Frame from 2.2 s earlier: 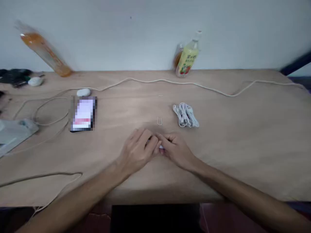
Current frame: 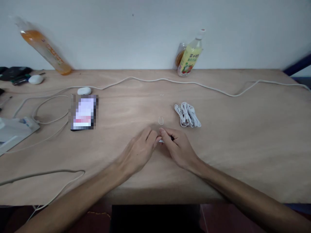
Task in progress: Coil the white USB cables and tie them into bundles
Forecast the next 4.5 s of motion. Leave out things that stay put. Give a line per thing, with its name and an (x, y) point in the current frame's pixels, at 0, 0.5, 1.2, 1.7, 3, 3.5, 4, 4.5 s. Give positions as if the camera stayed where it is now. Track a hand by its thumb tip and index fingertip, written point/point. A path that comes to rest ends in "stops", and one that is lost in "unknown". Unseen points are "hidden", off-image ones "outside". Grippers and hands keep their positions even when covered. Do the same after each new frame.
left hand: (160, 140)/(156, 142) (158, 138)/(158, 145) (160, 135)/(156, 143) (162, 143)/(159, 144) (161, 139)/(166, 147) (160, 136)/(159, 149) (161, 135)/(155, 153) (162, 141)/(160, 137)
right hand: (159, 130)/(159, 144) (164, 133)/(163, 145) (162, 131)/(169, 147) (163, 132)/(169, 147) (160, 131)/(167, 146) (159, 134)/(160, 143) (160, 135)/(164, 149) (156, 131)/(161, 147)

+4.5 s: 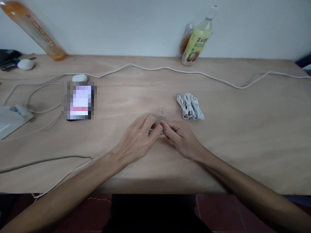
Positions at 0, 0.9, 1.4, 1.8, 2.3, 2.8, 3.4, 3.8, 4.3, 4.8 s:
coiled white USB cable: (160, 132) (163, 136) (163, 135) (164, 135) (153, 118) (147, 113) (145, 112) (150, 115) (155, 119) (156, 122)
white twist tie: (162, 113) (162, 113) (162, 113) (162, 113) (161, 113) (160, 113) (155, 118) stops
left hand: (163, 133)/(160, 129) (164, 129)/(162, 144) (165, 133)/(169, 141) (167, 134)/(174, 144) (155, 117)/(150, 132) (155, 109)/(145, 125) (151, 108)/(145, 123) (154, 111)/(148, 128) (161, 116)/(153, 132) (161, 121)/(154, 133)
right hand: (157, 123)/(161, 139) (164, 121)/(168, 138) (165, 120)/(171, 137) (165, 121)/(172, 138) (174, 107)/(163, 109) (162, 116)/(160, 118) (162, 119)/(162, 122) (164, 119)/(163, 122) (161, 120)/(161, 123) (161, 119)/(167, 119)

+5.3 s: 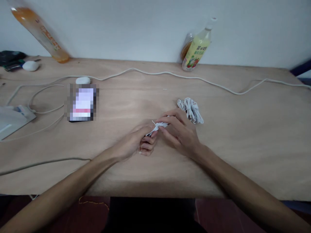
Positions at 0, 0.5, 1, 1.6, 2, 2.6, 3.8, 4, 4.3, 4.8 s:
coiled white USB cable: (156, 127) (158, 125) (158, 127) (158, 127) (154, 119) (155, 118) (156, 118) (156, 119) (158, 121) (160, 122)
white twist tie: (155, 124) (157, 122) (157, 122) (157, 122) (157, 123) (157, 122) (158, 122) (159, 122) (159, 124) (164, 123)
left hand: (158, 125)/(152, 137) (158, 128)/(155, 122) (159, 130)/(160, 125) (159, 131)/(162, 126) (159, 122)/(158, 125) (159, 119)/(158, 126) (160, 120)/(158, 128) (161, 120)/(159, 123) stops
right hand: (160, 126)/(153, 123) (160, 123)/(158, 123) (156, 126)/(161, 124) (157, 124)/(161, 126) (173, 110)/(163, 117) (157, 125)/(160, 128) (158, 122)/(160, 129) (160, 121)/(160, 127) (159, 123)/(161, 131) (163, 121)/(167, 126)

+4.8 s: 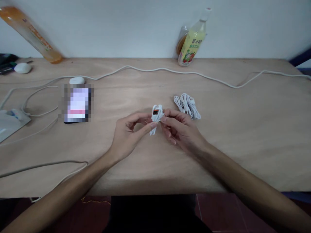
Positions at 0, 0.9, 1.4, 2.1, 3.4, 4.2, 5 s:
coiled white USB cable: (155, 120) (153, 122) (154, 121) (156, 127) (151, 122) stops
left hand: (156, 124)/(156, 121) (159, 122)/(158, 125) (158, 124)/(157, 120) (150, 128)/(161, 124) (154, 126)/(154, 120) (159, 127)/(152, 121) (160, 128)/(157, 123)
right hand: (158, 118)/(163, 123) (159, 120)/(157, 123) (160, 118)/(162, 123) (156, 118)/(162, 126) (161, 120)/(157, 120) (159, 122)/(157, 123) (157, 123)/(156, 123)

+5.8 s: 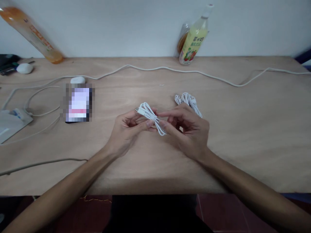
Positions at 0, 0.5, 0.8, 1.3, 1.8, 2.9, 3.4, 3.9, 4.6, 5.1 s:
coiled white USB cable: (154, 118) (155, 121) (157, 124) (158, 123) (157, 124) (155, 123) (156, 124) (156, 125) (154, 122) (154, 122)
white twist tie: (157, 119) (157, 120) (159, 123) (160, 123) (159, 124) (157, 124) (157, 127) (157, 127) (153, 121) (156, 122)
left hand: (159, 122)/(158, 114) (160, 122)/(160, 115) (162, 126)/(161, 121) (164, 127)/(159, 120) (164, 129)/(161, 121) (156, 121)/(160, 113) (160, 124)/(161, 113) (161, 126)/(163, 115) (157, 123)/(162, 115) (160, 127)/(157, 119)
right hand: (160, 121)/(156, 117) (158, 123)/(155, 120) (158, 124)/(158, 124) (161, 123)/(159, 126) (161, 124)/(156, 125) (160, 123)/(158, 126) (158, 128)/(158, 129) (159, 129)/(158, 130) (158, 120)/(164, 112) (156, 119)/(160, 120)

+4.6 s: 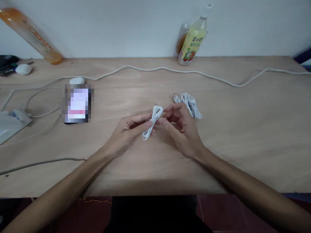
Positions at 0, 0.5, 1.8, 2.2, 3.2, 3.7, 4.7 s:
coiled white USB cable: (153, 122) (153, 123) (154, 122) (160, 117) (160, 117) (159, 119) (155, 120)
white twist tie: (153, 122) (155, 123) (155, 122) (161, 117) (161, 117) (160, 118) (157, 119)
left hand: (156, 124)/(161, 115) (160, 128)/(157, 120) (156, 127)/(157, 118) (154, 124)/(153, 112) (151, 125)/(156, 110) (155, 128)/(158, 115) (152, 123)/(150, 123)
right hand: (157, 120)/(164, 113) (155, 119)/(159, 121) (161, 115)/(160, 118) (170, 107)/(167, 114) (170, 106)/(163, 116) (169, 108)/(164, 103) (162, 114)/(159, 110)

